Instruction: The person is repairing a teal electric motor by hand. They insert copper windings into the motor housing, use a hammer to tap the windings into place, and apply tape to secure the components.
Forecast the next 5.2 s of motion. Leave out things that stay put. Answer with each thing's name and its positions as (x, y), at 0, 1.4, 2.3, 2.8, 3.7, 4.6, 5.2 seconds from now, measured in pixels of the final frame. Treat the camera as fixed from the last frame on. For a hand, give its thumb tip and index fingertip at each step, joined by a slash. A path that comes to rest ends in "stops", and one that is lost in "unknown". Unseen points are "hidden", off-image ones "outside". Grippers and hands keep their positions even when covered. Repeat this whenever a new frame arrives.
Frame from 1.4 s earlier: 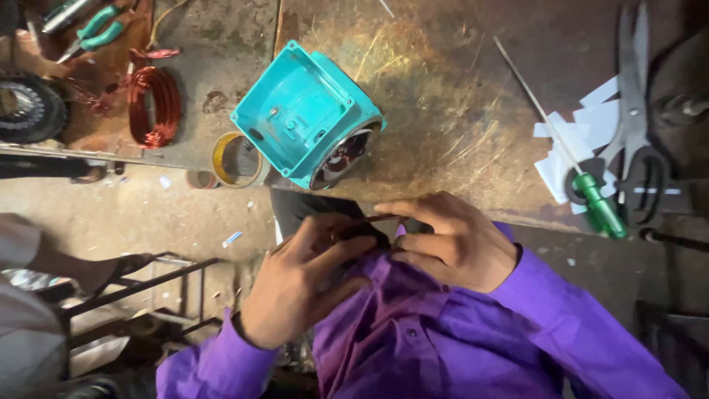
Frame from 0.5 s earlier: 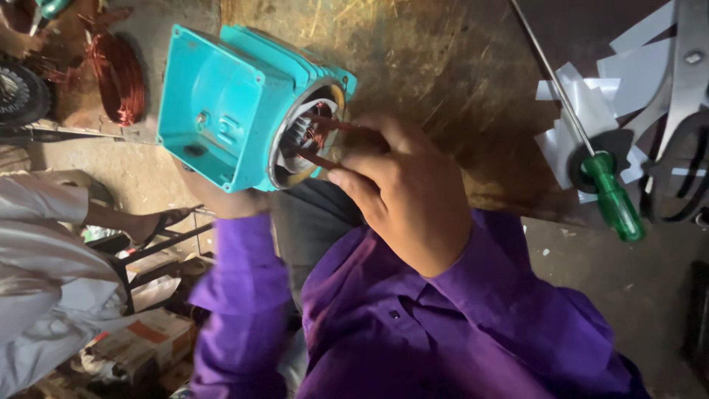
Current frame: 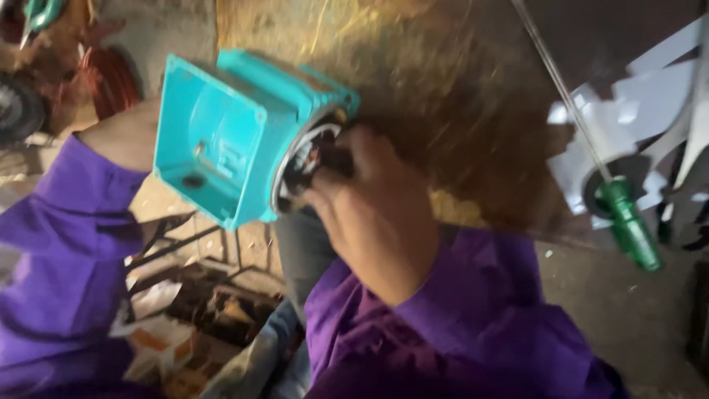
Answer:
teal motor housing: (253, 139) (248, 136) (295, 112) (302, 105) (299, 102) (303, 107) (261, 148)
copper wire winding: (323, 158) (309, 169) (340, 151) (349, 157) (342, 156) (351, 165) (358, 201)
left hand: (203, 140)/(219, 120) (204, 135)/(217, 116) (217, 121)/(225, 110) (205, 131)/(221, 114) (209, 121)/(221, 106) (208, 132)/(220, 114) (212, 193)/(219, 186)
right hand: (311, 201)/(318, 186) (313, 194)/(311, 177) (320, 176)/(319, 154) (324, 176)/(329, 156) (323, 178)/(328, 157) (317, 173)/(326, 159) (434, 219)/(454, 185)

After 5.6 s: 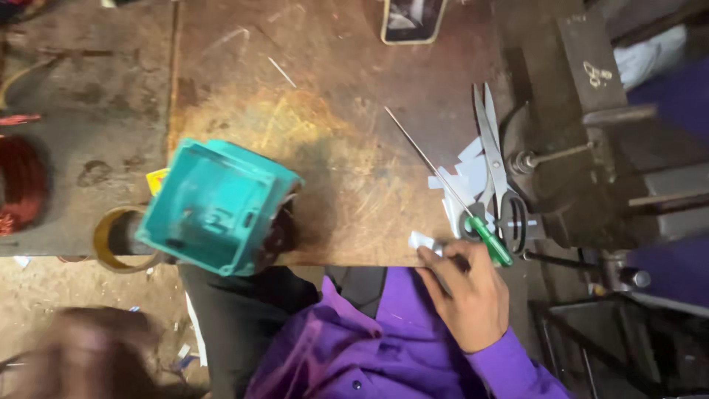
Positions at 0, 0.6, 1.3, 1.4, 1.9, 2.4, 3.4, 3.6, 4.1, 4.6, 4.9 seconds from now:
teal motor housing: (219, 207) (219, 207) (219, 207) (219, 207) (219, 207) (190, 207) (185, 208) (188, 209) (189, 209) (193, 234) (212, 220)
copper wire winding: (284, 231) (284, 231) (284, 231) (284, 231) (268, 222) (253, 214) (257, 203) (261, 203) (248, 222) (270, 238) (284, 222)
white insulation paper strip: (422, 242) (361, 285) (363, 300) (354, 295) (296, 297) (216, 260) (220, 245) (226, 249) hidden hidden hidden
left hand: (120, 341)/(138, 339) (353, 305)/(349, 302) (339, 324)/(327, 316) (325, 317)/(321, 313) (248, 322)/(231, 321) (147, 277)/(127, 214) (119, 260)/(115, 228) (131, 265)/(114, 221) (171, 262)/(142, 211) (33, 287)/(80, 214) (187, 229)/(180, 203)
right hand: (419, 269)/(426, 250) (364, 309)/(364, 292) (356, 313)/(357, 302) (352, 308)/(354, 302) (304, 290)/(297, 285) (233, 246)/(244, 237) (239, 231)/(239, 218) (249, 237)/(244, 219) (249, 251)/(232, 237) (283, 227)/(292, 209) (285, 220)/(297, 212)

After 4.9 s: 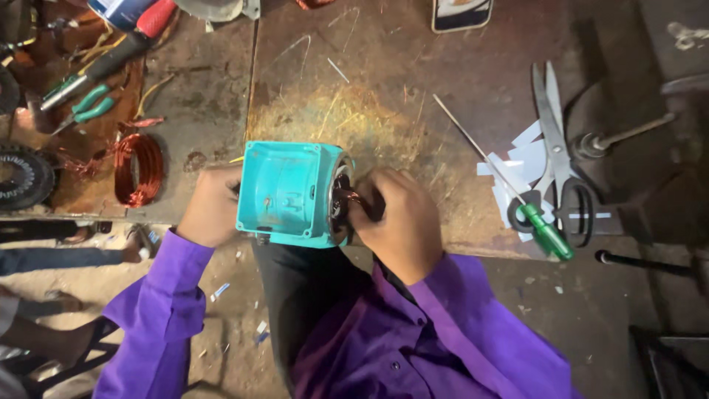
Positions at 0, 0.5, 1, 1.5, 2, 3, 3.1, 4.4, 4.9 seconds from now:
teal motor housing: (294, 194) (303, 204) (300, 209) (298, 209) (303, 210) (302, 213) (302, 212) (308, 241) (292, 216)
copper wire winding: (352, 197) (363, 206) (353, 211) (349, 214) hidden hidden hidden (361, 233) (335, 224)
left hand: (273, 206)/(271, 184) (284, 209)/(275, 191) (286, 214)/(285, 198) (278, 211)/(257, 210) (283, 213)/(281, 202) (283, 216)/(279, 210) (282, 217)/(279, 211) (282, 245)/(289, 231) (272, 219)/(273, 211)
right hand: (353, 199)/(365, 190) (349, 209)/(371, 195) (346, 213)/(351, 201) (344, 215)/(348, 205) (346, 216)/(352, 207) (348, 230)/(350, 214) (349, 229)/(352, 217) (354, 233)/(354, 224) (340, 216)/(343, 202)

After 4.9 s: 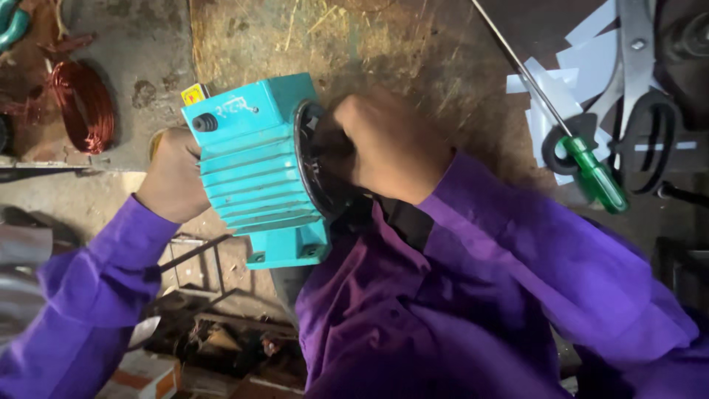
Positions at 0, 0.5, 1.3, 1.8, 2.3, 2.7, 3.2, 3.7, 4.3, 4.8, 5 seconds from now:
teal motor housing: (266, 168) (264, 164) (266, 162) (268, 163) (265, 159) (268, 165) (258, 165) (271, 188) stops
copper wire winding: (330, 166) (322, 175) (324, 175) (324, 180) (318, 168) (319, 177) (310, 172) (331, 212) stops
white insulation paper strip: (517, 83) (517, 83) (517, 83) (517, 83) (517, 83) (517, 83) (517, 83) (520, 102) (503, 206) (447, 241) (437, 253)
left hand: (247, 168)/(247, 157) (244, 170)/(247, 149) (242, 172)/(243, 148) (240, 178)/(242, 157) (232, 169)/(232, 149) (226, 171)/(232, 153) (201, 125)/(232, 135) (167, 223)/(144, 189) (232, 204)/(189, 180) (422, 290)/(426, 279) (421, 285)/(424, 280)
right hand: (333, 155)/(334, 135) (336, 159)/(326, 139) (336, 156)/(321, 138) (338, 154)/(323, 142) (334, 148)/(330, 133) (335, 155)/(329, 137) (328, 159)/(333, 139) (504, 146)/(526, 110) (503, 236)/(501, 225) (455, 283)/(451, 266) (432, 302)/(422, 283)

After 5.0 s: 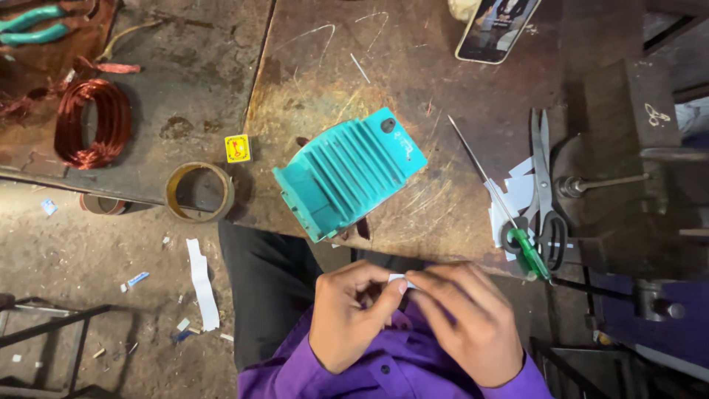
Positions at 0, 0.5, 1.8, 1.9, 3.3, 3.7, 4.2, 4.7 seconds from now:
teal motor housing: (350, 173) (350, 173) (316, 155) (314, 155) (306, 157) (304, 160) (321, 165) (326, 177)
copper wire winding: (362, 227) (362, 227) (362, 227) (362, 227) (362, 227) (362, 227) (362, 227) (333, 237)
white insulation paper strip: (399, 279) (406, 312) (339, 210) (340, 210) (336, 202) hidden hidden hidden
left hand: (402, 287)/(401, 286) (410, 325)/(401, 305) (283, 124)/(285, 127) (279, 131)/(284, 129) (275, 134)/(277, 128) (274, 136)/(278, 124) (298, 99)/(292, 88) (250, 105)/(251, 83)
right hand: (418, 292)/(417, 271) (411, 317)/(416, 304) (334, 196)/(342, 193) (337, 196)/(344, 191) (336, 193)/(341, 201) (343, 197)/(343, 194) (374, 195)/(379, 187) (348, 215)/(382, 158)

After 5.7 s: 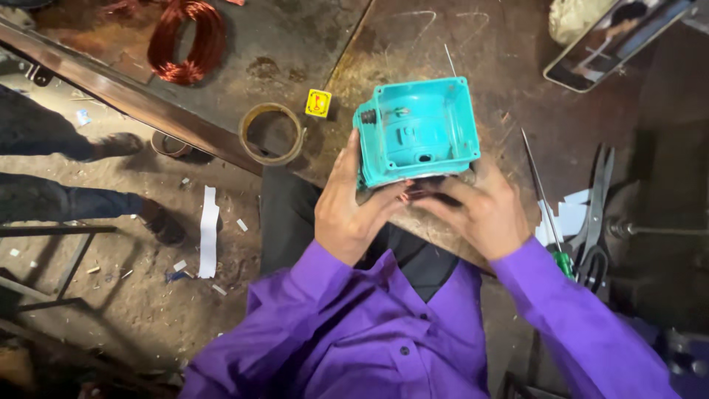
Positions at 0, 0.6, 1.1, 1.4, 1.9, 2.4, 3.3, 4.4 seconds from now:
teal motor housing: (417, 133) (418, 149) (421, 137) (418, 140) (417, 133) (423, 133) (419, 117) (418, 119)
copper wire winding: (414, 191) (418, 200) (418, 191) (415, 187) (418, 181) (423, 185) hidden (431, 168)
left hand: (405, 202)/(402, 179) (405, 206)/(412, 184) (406, 205)/(408, 178) (410, 196)/(408, 178) (409, 186)/(412, 172) (407, 204)/(407, 181) (415, 170)/(349, 94) (411, 180)/(418, 159)
right hand: (422, 208)/(434, 186) (430, 207)/(432, 187) (425, 204)/(428, 178) (425, 195)/(430, 176) (428, 192)/(430, 176) (438, 197)/(441, 173) (434, 156)/(444, 145) (445, 178)/(439, 162)

